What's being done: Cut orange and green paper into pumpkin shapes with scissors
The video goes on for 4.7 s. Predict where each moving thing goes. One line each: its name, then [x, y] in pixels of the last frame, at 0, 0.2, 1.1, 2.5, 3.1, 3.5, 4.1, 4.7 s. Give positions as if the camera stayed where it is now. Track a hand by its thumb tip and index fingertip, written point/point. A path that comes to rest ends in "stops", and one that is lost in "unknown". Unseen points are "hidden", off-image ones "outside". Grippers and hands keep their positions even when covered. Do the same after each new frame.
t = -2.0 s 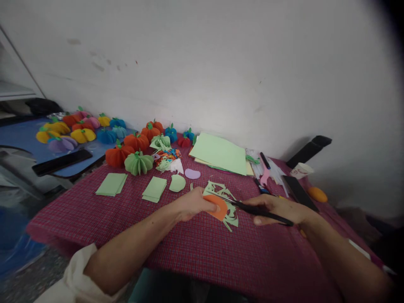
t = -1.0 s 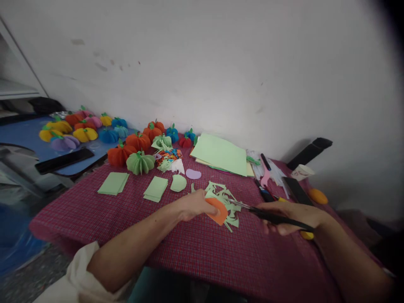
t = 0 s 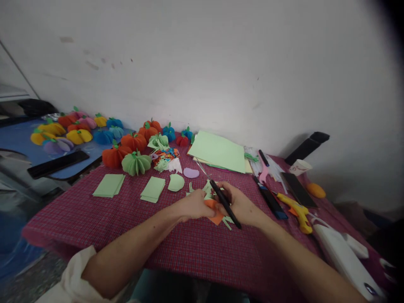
black-handled scissors: [220, 196] [221, 194] [227, 177] [241, 214] [229, 207] [228, 207] [229, 206] [232, 206]
orange paper template: [214, 211] [214, 209] [208, 185] [207, 190] [208, 192] stops
rounded green paper cutout: [210, 199] [209, 197] [209, 179] [208, 184] stops
left hand: [215, 215]/[213, 209] [215, 212]/[213, 208] [214, 181]/[214, 179] [213, 185]/[212, 183] stops
right hand: [214, 208]/[213, 192] [216, 207]/[215, 192] [212, 187]/[221, 174] [239, 228]/[230, 218] [226, 219]/[219, 211] [225, 217]/[219, 210] [226, 218]/[219, 210] [230, 219]/[222, 212]

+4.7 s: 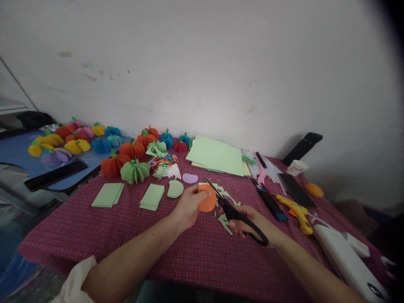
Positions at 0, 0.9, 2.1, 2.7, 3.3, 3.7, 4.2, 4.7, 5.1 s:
black-handled scissors: [231, 210] [241, 216] [243, 214] [247, 212] [247, 210] [237, 197] [226, 197] [231, 197] [231, 197]
orange paper template: [207, 199] [211, 205] [212, 208] [212, 211] [212, 213] [211, 205] [203, 190] [215, 203] [221, 200]
rounded green paper cutout: [207, 192] [211, 199] hidden hidden hidden hidden hidden hidden hidden
left hand: [213, 193]/[212, 192] [218, 203]/[217, 201] [219, 207]/[217, 204] [220, 211]/[220, 208] [220, 212]/[220, 209] [219, 202]/[217, 201] [207, 186]/[205, 184] [222, 199]/[219, 199] [216, 192]/[219, 193]
right hand: [229, 223]/[221, 217] [242, 228]/[231, 221] [245, 227]/[235, 223] [248, 226]/[239, 222] [251, 227]/[245, 223] [237, 207]/[234, 199] [234, 205]/[230, 198] [220, 205]/[221, 203] [229, 198]/[226, 202]

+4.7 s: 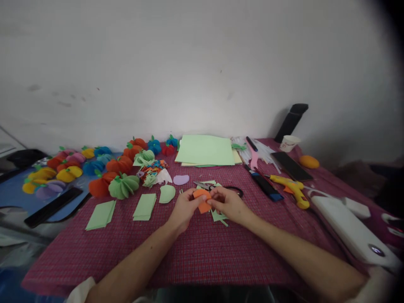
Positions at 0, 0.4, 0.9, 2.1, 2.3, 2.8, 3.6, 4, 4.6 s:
orange paper template: [203, 200] [208, 196] [207, 196] [210, 199] [209, 205] [219, 184] [225, 179] [223, 182] [220, 186]
rounded green paper cutout: hidden hidden hidden [171, 186] [170, 192] [174, 195] stops
pile of green paper scraps: [216, 207] [216, 207] [216, 207] [216, 207] [216, 207] [216, 207] [224, 209] [219, 208] [219, 208]
left hand: [207, 196]/[206, 195] [200, 189]/[205, 190] [201, 191]/[205, 192] [168, 180]/[168, 184] [166, 187]/[164, 190] [175, 197]/[179, 185] [223, 205]/[218, 208] [149, 196]/[141, 198] [148, 204]/[140, 201]
right hand: [207, 201]/[210, 199] [215, 192]/[214, 196] [214, 196]/[213, 198] [212, 198]/[212, 203] [211, 204]/[214, 208] [222, 184]/[223, 189] [228, 179]/[230, 184] [226, 182]/[228, 188] [224, 185]/[225, 190]

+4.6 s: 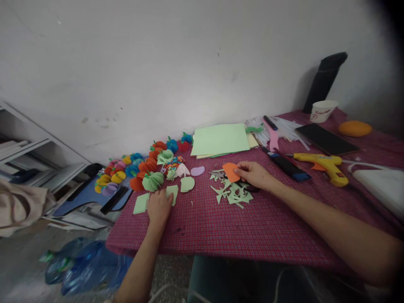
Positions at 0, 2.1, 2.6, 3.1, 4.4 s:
orange paper template: [232, 172] [227, 191] stops
small stack of folded green papers: [141, 204] [144, 201] [142, 203] [142, 201] [170, 195]
left hand: [171, 193]/[166, 192] [146, 200]/[139, 197] [146, 202]/[142, 200] [144, 201]/[143, 198] [174, 198]/[167, 193]
right hand: [235, 170]/[237, 176] [230, 189]/[232, 192] stops

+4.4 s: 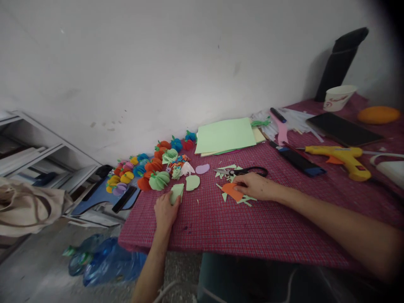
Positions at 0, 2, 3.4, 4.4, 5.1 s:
orange paper template: [233, 191] [234, 166] [234, 178] stops
folded green paper rectangle: hidden [216, 166] [232, 173] stops
left hand: [180, 197]/[173, 192] [211, 167]/[215, 170] [227, 176]/[231, 184] stops
right hand: [237, 187]/[236, 190] [238, 165]/[241, 170] [236, 175]/[241, 179] [236, 177]/[242, 180] [232, 177]/[234, 165]

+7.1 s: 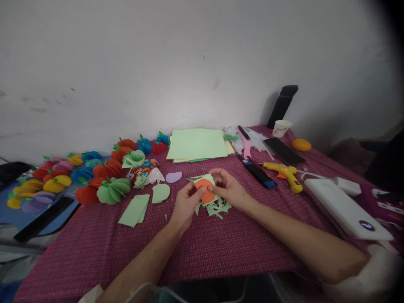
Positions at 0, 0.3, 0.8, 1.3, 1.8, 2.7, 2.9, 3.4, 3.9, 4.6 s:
black-handled scissors: [210, 182] [210, 182] [210, 182] [210, 182] [210, 182] [210, 182] [210, 182] [215, 185] [213, 179] [189, 201]
orange paper template: [205, 190] [205, 191] [206, 196] [195, 186] [202, 188] [199, 191] [193, 187] [185, 181] [172, 177] [162, 176]
folded green paper rectangle: [206, 186] [205, 186] [205, 191] [195, 183] [203, 185] [198, 187] [191, 184] [183, 179] [170, 174] [159, 174]
left hand: [205, 189]/[206, 185] [208, 190]/[208, 183] [210, 200]/[210, 199] [198, 187]/[201, 183] [190, 180]/[201, 181] [203, 190]/[205, 188] [196, 185]/[198, 183] [188, 179]/[187, 179] [175, 176]/[174, 174] [164, 175]/[164, 173]
right hand: [209, 188]/[210, 175] [209, 189]/[210, 176] [212, 196]/[206, 181] [210, 184]/[209, 182] [207, 189]/[206, 189] [205, 193]/[209, 199] [209, 186]/[211, 194] [224, 191]/[217, 181] [215, 187]/[213, 183] [196, 211]/[191, 199]

